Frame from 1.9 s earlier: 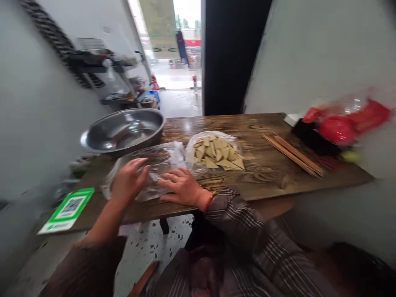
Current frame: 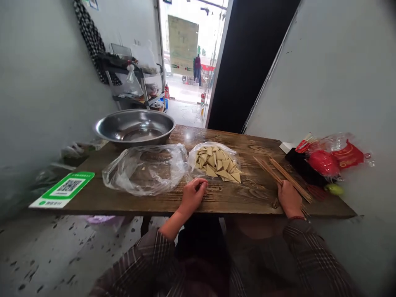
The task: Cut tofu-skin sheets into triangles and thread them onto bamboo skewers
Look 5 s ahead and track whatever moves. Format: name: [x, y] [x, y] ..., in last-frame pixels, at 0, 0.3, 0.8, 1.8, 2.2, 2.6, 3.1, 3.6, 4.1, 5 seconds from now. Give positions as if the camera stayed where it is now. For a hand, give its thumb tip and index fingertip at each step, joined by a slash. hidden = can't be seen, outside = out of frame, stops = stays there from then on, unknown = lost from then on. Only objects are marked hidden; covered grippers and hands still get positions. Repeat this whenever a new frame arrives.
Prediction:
thick bundle of bamboo skewers: [277, 177] [281, 167] [274, 154] [227, 168] [219, 177] [219, 180] [211, 178] [214, 178] [215, 177] [221, 186]
small bunch of bamboo skewers: hidden hidden hidden hidden hidden hidden hidden hidden [206, 178] [191, 184]
left hand: [205, 183]/[207, 184] [205, 184]/[208, 185] [205, 182]/[206, 185] [204, 182]/[205, 182] [212, 178]/[211, 176] [211, 178]/[208, 184] [207, 178]/[203, 186] [215, 183]/[213, 186] [213, 180]/[210, 184] [188, 174]/[191, 183]
right hand: [277, 183]/[279, 185] [281, 173]/[281, 176] [267, 150]/[262, 159] [226, 177]/[222, 182] [220, 190]/[218, 199] [220, 194]/[219, 204] [215, 194]/[215, 202] [218, 195]/[218, 206] [220, 193]/[218, 205] [223, 206]/[225, 217]

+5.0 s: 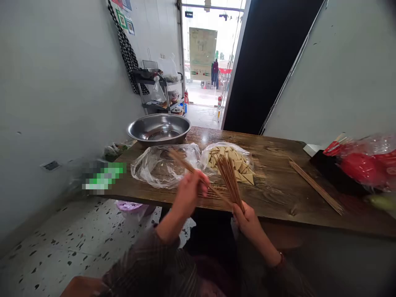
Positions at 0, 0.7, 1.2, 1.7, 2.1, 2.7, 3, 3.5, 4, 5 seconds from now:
thick bundle of bamboo skewers: [231, 184] [287, 176] [290, 178] stops
small bunch of bamboo skewers: [199, 177] [193, 166] [211, 175] [278, 178] [273, 177] [279, 181] stops
single bamboo skewer: hidden hidden hidden hidden hidden [251, 159] [251, 162] [254, 160] [256, 152] [236, 185]
left hand: [198, 168]/[201, 177] [199, 164]/[200, 170] [223, 179]/[222, 181] [216, 183]/[216, 177] [216, 181]/[217, 176] [214, 190]/[217, 179] [220, 182]/[221, 174] [215, 172]/[217, 174] [220, 166]/[219, 167] [221, 154]/[219, 157]
right hand: [232, 204]/[234, 215] [292, 181]/[294, 176] [223, 195]/[219, 182] [279, 178]/[276, 173] [283, 179]/[281, 175] [247, 162]/[248, 161] [248, 160]/[246, 161] [252, 156]/[249, 158] [258, 152]/[254, 148] [233, 176]/[231, 174]

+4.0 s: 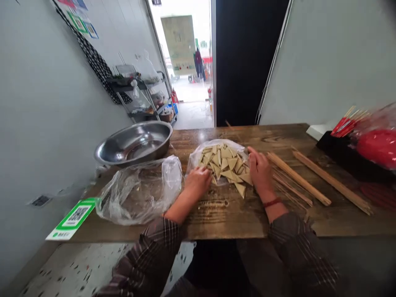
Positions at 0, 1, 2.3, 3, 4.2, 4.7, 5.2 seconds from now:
single bamboo skewer: [250, 152] [231, 201] [207, 213] [232, 205] [221, 172] [226, 183] [227, 196]
tofu-skin triangle: hidden [204, 171] [195, 163] [203, 169] [203, 165] [204, 166] [201, 164]
left hand: [211, 177]/[210, 176] [206, 166]/[205, 168] [198, 163]/[194, 160] [203, 166]/[203, 164] [204, 167]/[203, 163] [203, 165]/[204, 162] [200, 164]/[199, 161]
right hand: [252, 154]/[248, 147] [225, 191]/[224, 186] [196, 209]/[192, 210] [219, 200]/[217, 199] [215, 169]/[211, 173] [218, 174]/[208, 169] [213, 181]/[207, 174]

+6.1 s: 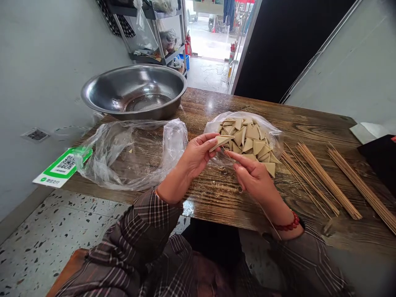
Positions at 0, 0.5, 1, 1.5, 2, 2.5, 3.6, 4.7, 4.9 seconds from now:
single bamboo skewer: [250, 187] [250, 187] [250, 186] [248, 180] [246, 181] [245, 180] [272, 157] [274, 158] [273, 160]
tofu-skin triangle: [222, 141] [223, 142] [227, 142] [228, 141] [228, 146] [232, 148] [274, 129] [280, 127] [280, 128]
left hand: [221, 140]/[220, 136] [222, 141]/[221, 137] [227, 144]/[224, 137] [225, 142]/[226, 133] [225, 142]/[225, 158] [228, 146]/[224, 161] [223, 138]/[226, 136] [250, 148]/[243, 138] [244, 149]/[244, 139]
right hand: [234, 166]/[222, 154] [233, 165]/[223, 153] [235, 164]/[224, 152] [234, 162]/[227, 157] [233, 164]/[228, 163] [231, 161]/[228, 164] [269, 143]/[264, 139] [277, 137]/[266, 136] [277, 138]/[267, 136]

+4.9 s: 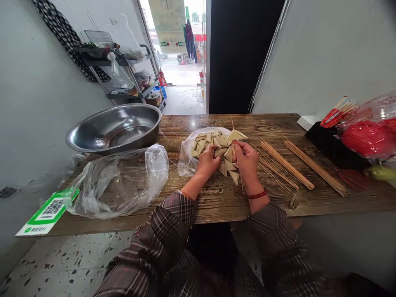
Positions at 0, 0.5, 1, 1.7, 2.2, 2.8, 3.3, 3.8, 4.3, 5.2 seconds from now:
single bamboo skewer: [238, 160] [238, 159] [221, 175] [219, 179] stops
tofu-skin triangle: [236, 135] [235, 135] [207, 159] [204, 164] [204, 164] [205, 163] stops
tofu-skin triangle: [219, 152] [220, 151] [189, 145] [185, 148] [186, 148] [187, 148] [190, 149] [187, 150] [189, 149] [193, 151]
left hand: [219, 157]/[217, 149] [219, 154]/[220, 154] [189, 146]/[191, 144] [184, 145]/[185, 145] [184, 145]/[185, 145] [186, 146]/[187, 143] [191, 148]/[190, 145] [185, 146]/[191, 151] [187, 147]/[194, 152] [190, 149]/[197, 154]
right hand: [234, 143]/[230, 143] [233, 144]/[230, 143] [211, 166]/[207, 166] [209, 172]/[206, 172] [209, 172]/[205, 172] [209, 172]/[206, 172] [209, 170]/[206, 172] [209, 171]/[206, 172] [210, 171]/[207, 170] [208, 169]/[205, 169]

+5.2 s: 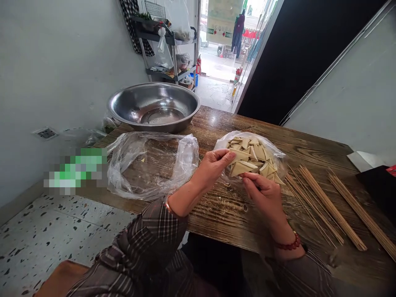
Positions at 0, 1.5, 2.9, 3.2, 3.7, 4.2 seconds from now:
single bamboo skewer: [252, 192] [249, 182] [285, 177] [280, 176] [266, 186] [263, 186]
tofu-skin triangle: [241, 168] [237, 167] [289, 155] [275, 159] [258, 166] [254, 168]
tofu-skin triangle: [238, 156] [237, 155] [292, 143] [276, 147] [253, 154] [249, 156]
tofu-skin triangle: hidden hidden [253, 175] [240, 152] [230, 148] [231, 145]
left hand: [240, 153]/[240, 160] [244, 154]/[246, 157] [253, 181]/[251, 180] [246, 158]/[242, 153] [233, 148]/[231, 144] [233, 150]/[233, 137]
right hand: [243, 179]/[238, 177] [240, 172]/[238, 182] [289, 161]/[276, 163] [277, 165]/[268, 166] [261, 171]/[254, 175] [256, 173]/[250, 177]

